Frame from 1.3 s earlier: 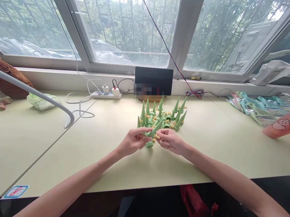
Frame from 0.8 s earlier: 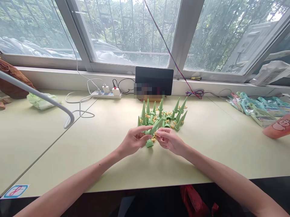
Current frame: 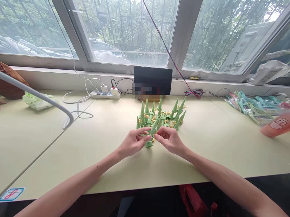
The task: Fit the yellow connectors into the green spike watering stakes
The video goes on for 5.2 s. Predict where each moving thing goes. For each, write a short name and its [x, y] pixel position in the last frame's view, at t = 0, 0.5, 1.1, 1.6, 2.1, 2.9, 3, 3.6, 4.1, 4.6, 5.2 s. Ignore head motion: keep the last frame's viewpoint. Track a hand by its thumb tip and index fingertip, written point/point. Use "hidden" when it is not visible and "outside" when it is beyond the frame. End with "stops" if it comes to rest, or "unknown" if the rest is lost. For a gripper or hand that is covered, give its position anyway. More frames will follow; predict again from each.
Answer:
green spike watering stake: [153, 129] [153, 129] [152, 133] [152, 135] [152, 135] [145, 127] [145, 127] [145, 127] [146, 126] [147, 128] [145, 130]
small yellow connector: [155, 134] [156, 135] [155, 138] [156, 139] [155, 139] [149, 132] [149, 132] [149, 132] [150, 133] hidden hidden
small yellow connector: hidden hidden hidden hidden hidden hidden hidden hidden hidden [163, 132] [158, 129]
left hand: [152, 136]/[153, 130] [153, 137]/[156, 133] [154, 139]/[154, 139] [154, 140]/[155, 139] [153, 140]/[156, 139] [149, 131]/[145, 132] [148, 131]/[145, 132] [149, 129]/[149, 129] [150, 131]/[149, 129] [150, 133]/[147, 125] [149, 130]/[148, 129]
right hand: [154, 136]/[158, 139] [153, 138]/[159, 141] [155, 141]/[161, 146] [156, 142]/[162, 147] [156, 142]/[163, 147] [166, 130]/[165, 132] [166, 131]/[165, 133] [167, 131]/[167, 134] [166, 133]/[166, 134] [165, 132]/[167, 134] [159, 130]/[158, 133]

